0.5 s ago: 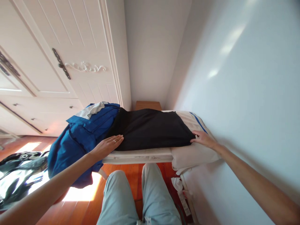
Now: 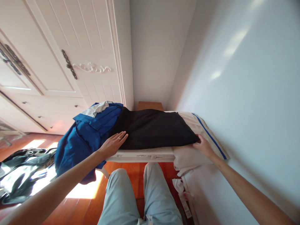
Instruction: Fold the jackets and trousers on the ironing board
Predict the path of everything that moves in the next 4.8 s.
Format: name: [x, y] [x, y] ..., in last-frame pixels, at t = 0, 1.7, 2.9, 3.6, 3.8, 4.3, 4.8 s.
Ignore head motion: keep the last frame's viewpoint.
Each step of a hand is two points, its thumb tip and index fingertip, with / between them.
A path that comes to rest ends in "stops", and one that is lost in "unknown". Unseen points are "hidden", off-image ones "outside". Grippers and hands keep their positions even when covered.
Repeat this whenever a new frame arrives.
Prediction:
left hand: [116, 144]/[127, 137] [156, 138]/[154, 128] [132, 126]/[136, 126] [135, 118]/[132, 115] [134, 117]/[131, 116] [135, 115]/[135, 113] [140, 119]/[138, 115]
right hand: [191, 144]/[191, 137] [193, 142]/[196, 141] unknown

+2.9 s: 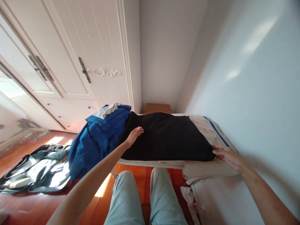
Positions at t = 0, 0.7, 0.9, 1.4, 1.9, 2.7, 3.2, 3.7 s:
left hand: [139, 128]/[143, 128] [143, 120]/[140, 117] [142, 119]/[139, 118] [143, 117]/[142, 115] [147, 121]/[146, 117] [156, 144]/[157, 134] [138, 153]/[133, 140] [130, 163]/[129, 162]

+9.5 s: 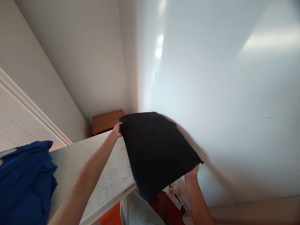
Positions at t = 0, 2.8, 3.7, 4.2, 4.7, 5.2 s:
left hand: [124, 123]/[125, 124] [141, 170]/[143, 169] [148, 150]/[144, 141] [149, 154]/[144, 143] stops
right hand: [195, 149]/[188, 146] [127, 132]/[125, 124] [139, 121]/[140, 115] [124, 130]/[122, 124] [130, 119]/[132, 119] [141, 117]/[143, 114]

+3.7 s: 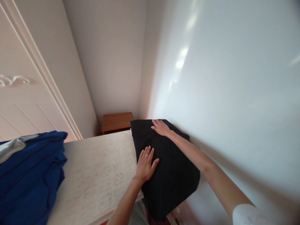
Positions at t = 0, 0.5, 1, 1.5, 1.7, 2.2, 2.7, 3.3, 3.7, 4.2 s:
left hand: [157, 160]/[154, 149] [158, 164]/[153, 151] [157, 165]/[153, 151] [158, 163]/[153, 151] [149, 157]/[153, 152] [148, 199]/[140, 188] [160, 200]/[157, 197] [161, 197]/[163, 194] [166, 200]/[165, 196] [155, 199]/[155, 201]
right hand: [151, 127]/[151, 121] [134, 133]/[132, 127] [141, 123]/[142, 123] [152, 123]/[154, 120] [153, 152]/[150, 138] [196, 194]/[195, 194] [203, 174]/[201, 174] [194, 186]/[179, 186] [193, 164]/[187, 160] [194, 165]/[192, 164]

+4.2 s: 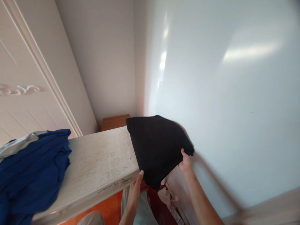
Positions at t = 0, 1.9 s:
black trousers: [157, 147] [102, 178]
left hand: [144, 173]/[145, 175] outside
right hand: [180, 148]/[180, 148] [125, 180]/[123, 167]

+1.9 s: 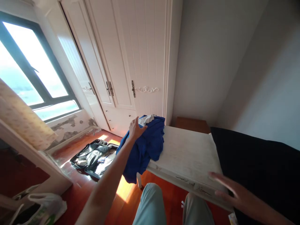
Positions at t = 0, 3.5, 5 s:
blue jacket with grey panel: [148, 136] [170, 214] [186, 203]
left hand: [146, 127]/[139, 117] [161, 170]/[164, 159] [152, 157]/[157, 152]

